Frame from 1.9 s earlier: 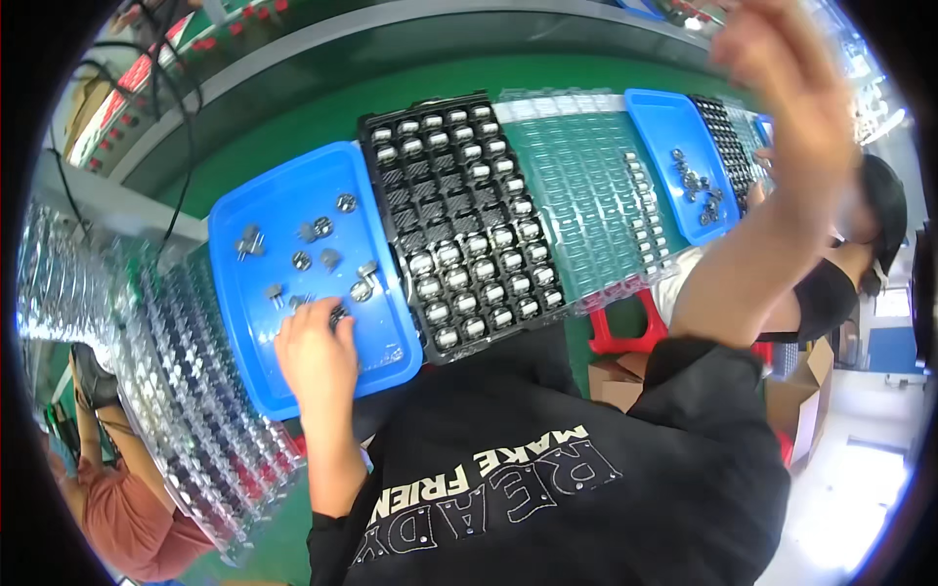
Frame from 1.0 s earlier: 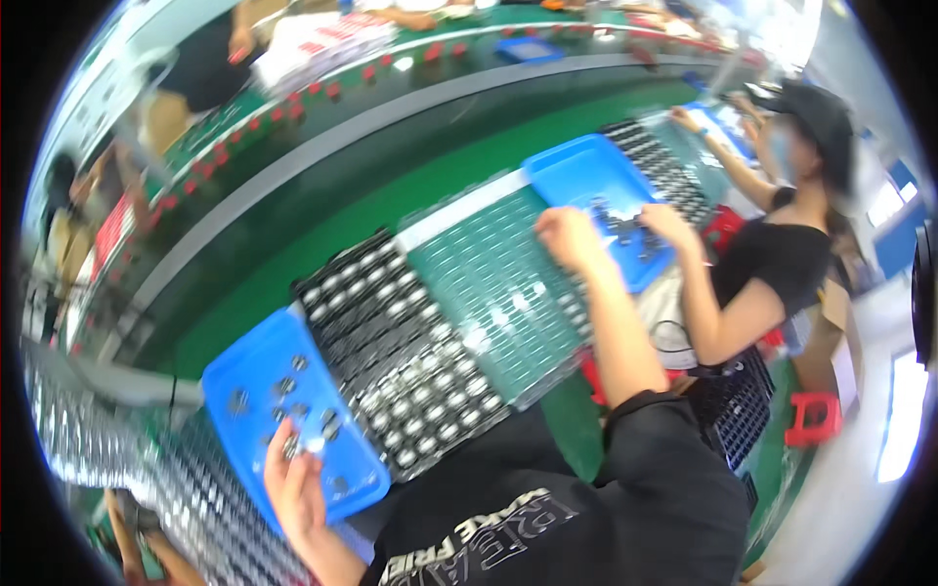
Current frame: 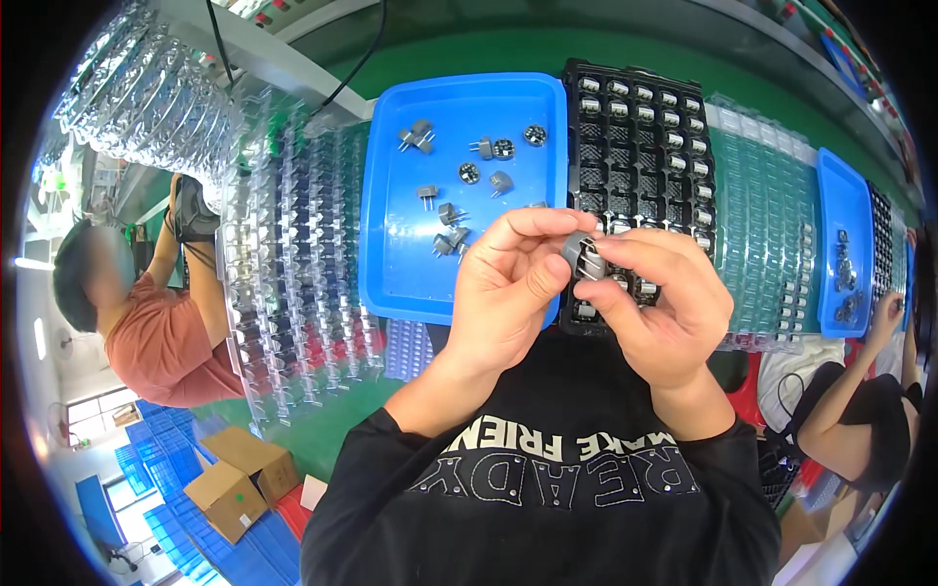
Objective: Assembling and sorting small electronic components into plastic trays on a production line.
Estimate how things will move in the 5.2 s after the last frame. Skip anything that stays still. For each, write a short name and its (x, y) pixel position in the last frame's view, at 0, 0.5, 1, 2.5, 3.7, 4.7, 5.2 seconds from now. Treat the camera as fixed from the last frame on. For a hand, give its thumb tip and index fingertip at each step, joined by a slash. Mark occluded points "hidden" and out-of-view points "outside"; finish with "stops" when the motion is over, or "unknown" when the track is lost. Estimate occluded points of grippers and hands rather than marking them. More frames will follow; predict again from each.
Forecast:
small silver capacitor: (596, 258) (589, 266) (571, 259) hidden hidden hidden hidden
grey two-pin plug base: hidden hidden hidden (459, 169) (557, 247) (680, 188) hidden
left hand: (560, 266)/(566, 222) (563, 288)/(559, 230) (566, 289)/(547, 248) (457, 181)/(453, 155) (529, 268)/(534, 234) (496, 295)/(500, 267) (472, 261)/(482, 251)
right hand: (581, 282)/(609, 243) (573, 292)/(602, 256) (575, 280)/(589, 267) (784, 222)/(788, 215) (560, 283)/(599, 231) (694, 197)/(694, 193) (804, 240)/(812, 239)

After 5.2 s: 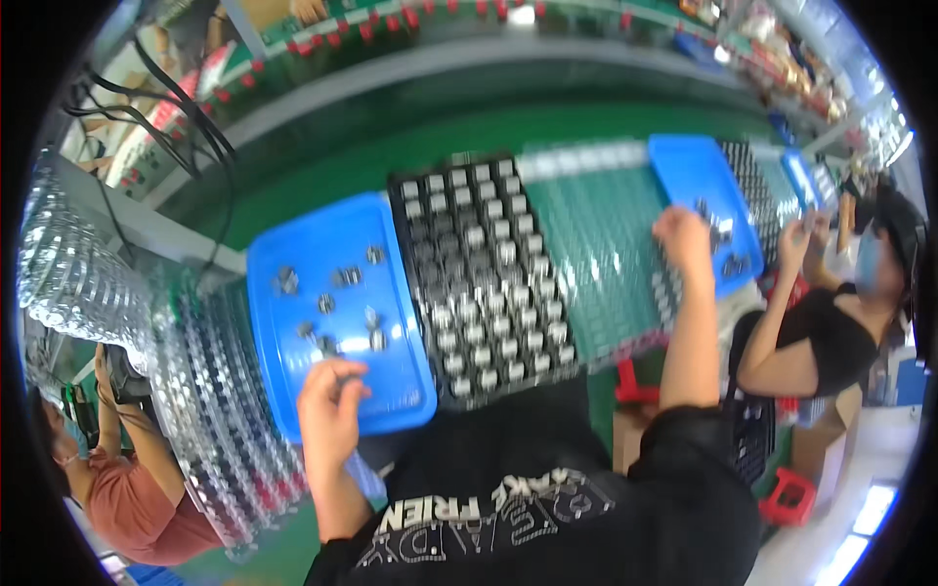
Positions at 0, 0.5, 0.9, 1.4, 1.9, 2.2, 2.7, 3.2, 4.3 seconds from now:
grey two-pin plug base: hidden (354, 345) (390, 358) (396, 372) (392, 377) (395, 376) (474, 268) hidden hidden
small silver capacitor: hidden hidden (483, 324) (407, 372) (406, 375) (408, 374) hidden hidden hidden
grey two-pin plug base: hidden hidden hidden (363, 333) (363, 333) (363, 333) (352, 334) (343, 336) (365, 331)
left hand: (354, 384)/(358, 374) (337, 354)/(344, 317) (385, 376)/(385, 330) (393, 388)/(389, 343) (391, 391)/(384, 347) (397, 389)/(389, 350) (386, 339)/(377, 302) (352, 346)/(349, 324) (360, 334)/(359, 302)
right hand: (656, 229)/(664, 223) (670, 223)/(668, 217) (483, 334)/(477, 308) (411, 383)/(402, 359) (409, 394)/(402, 362) (410, 387)/(404, 359) (481, 274)/(481, 267) (635, 243)/(645, 231) (516, 276)/(511, 255)

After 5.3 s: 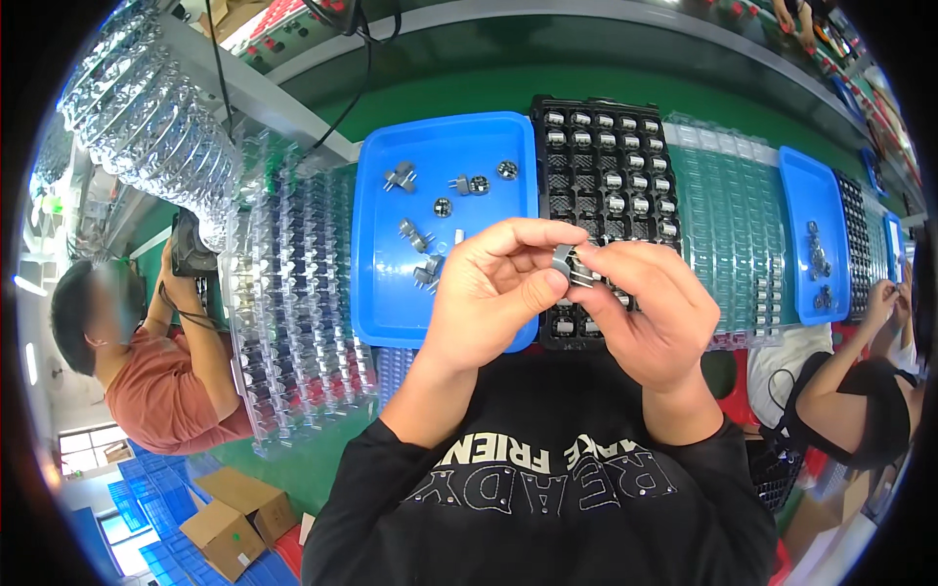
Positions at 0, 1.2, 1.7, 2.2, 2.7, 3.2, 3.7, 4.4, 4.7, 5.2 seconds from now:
grey two-pin plug base: hidden (475, 259) (529, 251) (548, 262) (545, 281) (549, 281) (587, 223) hidden hidden hidden
small silver capacitor: hidden hidden hidden (670, 251) (558, 284) (562, 286) hidden hidden hidden hidden
grey two-pin plug base: (507, 170) (507, 170) (507, 170) (507, 170) (507, 170) (507, 170) (507, 170) (486, 183) (487, 218) (513, 243)
left hand: (563, 276)/(571, 232) (482, 277)/(483, 252) (503, 251)/(523, 226) (522, 258)/(540, 241) (532, 295)/(524, 237) (539, 296)/(530, 246) (531, 241)/(526, 197) (466, 197)/(475, 171) (485, 226)/(493, 195) (498, 242)/(514, 215)
right hand: (574, 285)/(593, 253) (714, 257)/(724, 244) (771, 295)/(771, 288) (679, 263)/(681, 241) (552, 308)/(567, 269) (550, 312)/(568, 275) (604, 225)/(609, 220) (751, 288)/(764, 278) (767, 305)/(769, 299) (735, 267)/(735, 251)

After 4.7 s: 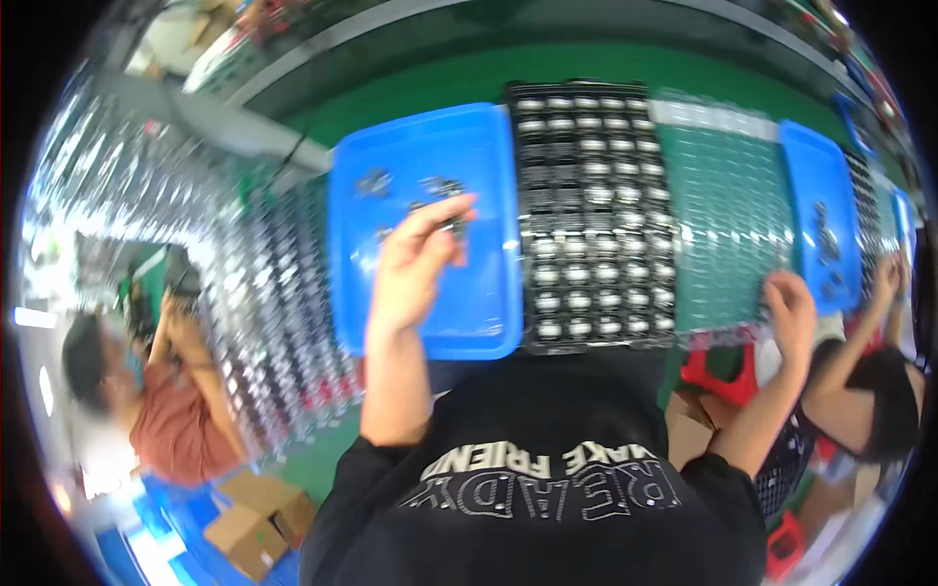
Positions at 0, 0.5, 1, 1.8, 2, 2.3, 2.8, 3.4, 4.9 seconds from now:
grey two-pin plug base: (454, 223) (482, 249) (499, 283) (512, 291) (520, 279) (542, 175) hidden hidden hidden
small silver capacitor: hidden (721, 259) (522, 285) (519, 282) (526, 271) hidden hidden hidden hidden
grey two-pin plug base: hidden hidden hidden hidden hidden hidden (400, 198) (402, 234) (504, 289)
small silver capacitor: hidden hidden hidden hidden hidden hidden hidden (778, 241) (520, 292)
left hand: (453, 231)/(461, 196) (464, 250)/(481, 218) (501, 310)/(489, 248) (515, 313)/(492, 281) (521, 297)/(498, 281) (491, 237)/(485, 191) (410, 206)/(407, 183) (401, 240)/(405, 218) (498, 308)/(500, 256)
right hand: (771, 292)/(773, 285) (733, 256)/(732, 238) (514, 311)/(526, 268) (521, 313)/(537, 291) (529, 299)/(544, 280) (566, 179)/(571, 175) (705, 199)/(710, 166) (782, 254)/(780, 243) (517, 307)/(524, 274)

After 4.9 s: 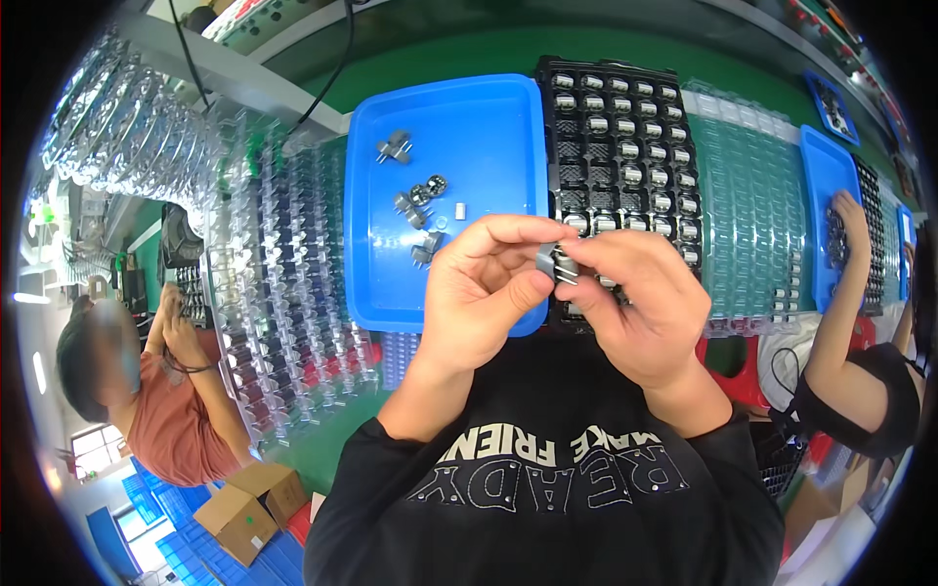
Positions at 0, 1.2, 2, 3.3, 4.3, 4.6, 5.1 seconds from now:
grey two-pin plug base: hidden (429, 224) (503, 234) (549, 316) hidden hidden hidden
small silver capacitor: hidden hidden (748, 239) (555, 309) hidden hidden hidden
grey two-pin plug base: hidden hidden hidden hidden hidden (424, 272) (456, 260)
left hand: (546, 281)/(547, 226) (440, 225)/(428, 205) (515, 249)/(495, 205) (564, 331)/(551, 281) (441, 291)/(428, 267) (437, 292)/(428, 263) (442, 288)/(438, 268)
right hand: (563, 282)/(576, 245) (790, 258)/(797, 252) (763, 237)/(762, 224) (569, 321)/(575, 309) (769, 275)/(779, 264) (770, 294)/(778, 293) (788, 295)/(787, 287)

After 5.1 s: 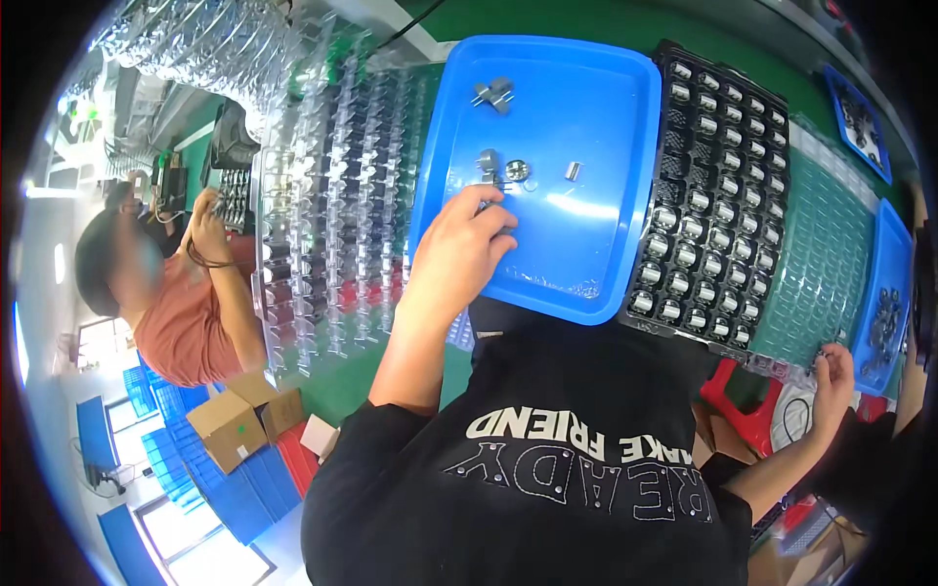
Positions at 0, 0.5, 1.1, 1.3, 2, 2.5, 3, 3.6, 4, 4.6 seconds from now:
grey two-pin plug base: (533, 219) (583, 217) (601, 238) (612, 248) (592, 263) (828, 292) (707, 174) hidden hidden hidden
small silver capacitor: hidden (713, 290) (655, 266) (633, 267) (602, 262) hidden hidden hidden hidden hidden
small blue tray of plug bases with white liner: (857, 125) (857, 125) (857, 125) (857, 125) (857, 125) (857, 125) (857, 125) (777, 69) (767, 38) (622, 87)
left hand: (507, 243)/(509, 222) (561, 195)/(588, 187) (572, 222)/(598, 200) (589, 248)/(610, 204) (577, 281)/(572, 230) (512, 243)/(507, 200) (521, 231)/(519, 199) (515, 259)/(514, 227) (533, 223)/(527, 186) (625, 216)/(568, 122)
right hand: (823, 359)/(825, 352) (722, 298)/(724, 283) (645, 282)/(666, 246) (616, 288)/(649, 251) (596, 288)/(619, 267) (825, 303)/(831, 300) (718, 186)/(721, 180) (837, 124)/(845, 141) (833, 87)/(826, 92) (750, 94)/(758, 109)

